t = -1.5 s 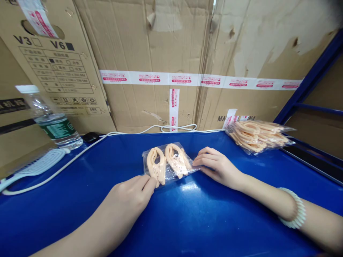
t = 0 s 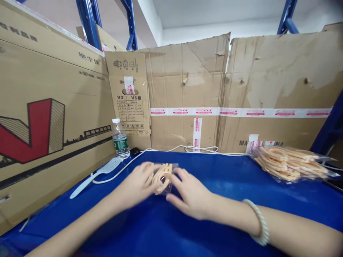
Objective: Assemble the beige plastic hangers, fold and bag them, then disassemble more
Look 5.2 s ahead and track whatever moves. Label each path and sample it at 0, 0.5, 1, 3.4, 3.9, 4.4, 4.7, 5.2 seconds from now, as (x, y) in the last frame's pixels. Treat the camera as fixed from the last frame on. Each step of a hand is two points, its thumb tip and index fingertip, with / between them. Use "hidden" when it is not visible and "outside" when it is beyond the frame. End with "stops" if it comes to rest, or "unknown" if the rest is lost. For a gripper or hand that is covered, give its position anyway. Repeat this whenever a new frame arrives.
clear bag of folded beige hangers: (162, 178) (154, 155) (154, 155) (158, 153) stops
clear plastic bag: hidden hidden hidden (285, 151) (237, 144) (199, 172) (202, 182) (201, 185)
bunch of folded beige hangers: hidden hidden hidden (285, 151) (238, 144) (193, 171) (194, 181) (192, 186)
left hand: (157, 178)/(159, 165) (158, 164)/(161, 155) unknown
right hand: (168, 193)/(165, 176) (157, 176)/(159, 159) (159, 177)/(163, 158) (291, 141)/(291, 143) (247, 145)/(248, 143) (192, 160)/(190, 156) (218, 165)/(206, 152) (232, 179)/(221, 183)

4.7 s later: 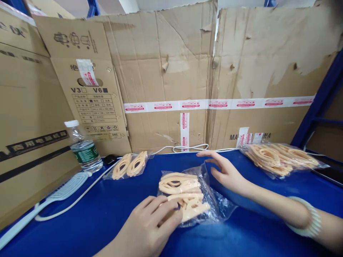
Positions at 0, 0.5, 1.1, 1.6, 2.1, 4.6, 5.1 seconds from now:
clear plastic bag: (193, 196) (193, 201) (192, 196) (195, 174) (172, 154) (130, 155) (130, 155)
bunch of folded beige hangers: (183, 196) (181, 202) (185, 194) (208, 181) (198, 180) (194, 182) (194, 182)
left hand: (174, 224)/(184, 215) (157, 184)/(157, 192) (170, 171)/(164, 182) (192, 146)/(186, 153) (174, 129)/(170, 137) unknown
right hand: (211, 171)/(196, 157) (229, 189)/(216, 197) (217, 198)/(204, 178) (220, 179)/(205, 166) (215, 196)/(203, 170) unknown

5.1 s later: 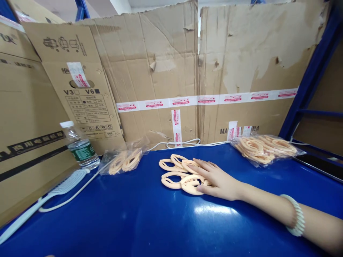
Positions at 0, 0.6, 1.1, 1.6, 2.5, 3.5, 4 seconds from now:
bunch of folded beige hangers: (182, 173) (182, 173) (178, 170) (174, 152) stops
beige folding hanger: (193, 186) (193, 186) (188, 180) (182, 157) (186, 156) (184, 169) (175, 166)
right hand: (197, 190)/(188, 166) (197, 190)/(188, 165) (189, 190)/(183, 166) (181, 165)/(178, 148) (199, 166)/(196, 155) (199, 166)/(196, 158) (196, 168)/(195, 163)

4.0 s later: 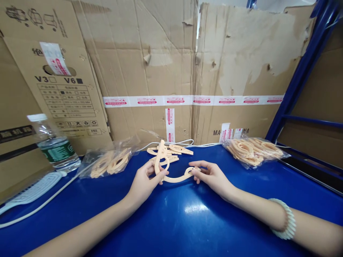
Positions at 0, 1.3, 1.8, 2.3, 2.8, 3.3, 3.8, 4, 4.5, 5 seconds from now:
beige folding hanger: (167, 168) (163, 212) (163, 211) (165, 216) (164, 219) (155, 193) (163, 188) (163, 188) (165, 189) (171, 191)
beige hooked hanger end piece: hidden (205, 189) (201, 182) (205, 200) (208, 209) (201, 165) (205, 173) (206, 173) (202, 176) (202, 176)
left hand: (169, 171)/(162, 170) (181, 198)/(174, 193) (181, 191)/(181, 205) (181, 194)/(174, 209) (180, 194)/(176, 209) (172, 175)/(175, 179) (162, 173)/(169, 162) (162, 173)/(168, 160) (164, 172)/(170, 163) (175, 177)/(178, 174)
right hand: (190, 171)/(187, 165) (184, 193)/(193, 194) (186, 188)/(183, 191) (193, 195)/(184, 200) (189, 198)/(188, 205) (198, 172)/(195, 173) (209, 174)/(201, 163) (210, 172)/(203, 163) (188, 196)/(175, 184) (183, 208)/(176, 206)

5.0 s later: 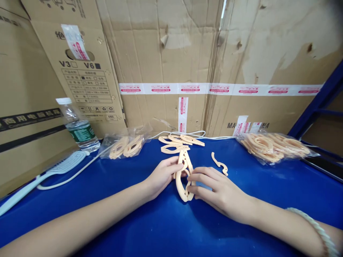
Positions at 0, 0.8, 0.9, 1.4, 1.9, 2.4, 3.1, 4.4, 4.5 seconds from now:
beige folding hanger: (184, 176) (186, 173) (185, 173) (184, 171) (179, 166) (178, 166) (178, 165) (180, 175) (177, 174)
beige curved hanger arm: hidden hidden hidden hidden (221, 158) (207, 161) (211, 160) stops
left hand: (189, 164)/(191, 162) (189, 162)/(187, 168) (189, 162)/(186, 168) (189, 162)/(185, 170) (180, 155)/(178, 164) (178, 156)/(177, 163) (178, 155)/(178, 163) (185, 160)/(188, 167) (182, 157)/(185, 163)
right hand: (196, 193)/(188, 190) (204, 183)/(197, 187) (202, 184)/(197, 187) (198, 181)/(201, 188) (204, 175)/(203, 178) (208, 175)/(204, 177) (216, 166)/(214, 164) (203, 199)/(183, 191) (203, 199)/(184, 192)

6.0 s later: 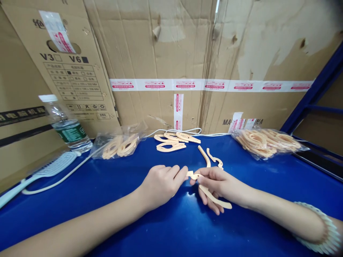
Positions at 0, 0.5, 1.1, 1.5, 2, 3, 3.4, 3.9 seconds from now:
beige folding hanger: (190, 175) (190, 177) (173, 190) (155, 167) (171, 167) (179, 176) (186, 182) (186, 185)
beige hooked hanger end piece: (213, 197) (209, 192) (207, 162) (212, 151) (212, 158) (209, 155) stops
left hand: (182, 175)/(186, 171) (189, 181)/(179, 182) (185, 170)/(181, 178) (165, 145)/(163, 153) (162, 151)/(161, 151) (170, 154)/(163, 145) (189, 181)/(190, 175) (195, 190)/(186, 191)
right hand: (194, 178)/(192, 183) (191, 182)/(200, 192) (204, 163)/(205, 174) (216, 151)/(211, 154) (219, 158)/(206, 157) (202, 178)/(197, 185) (201, 182)/(198, 190) (200, 186)/(195, 192)

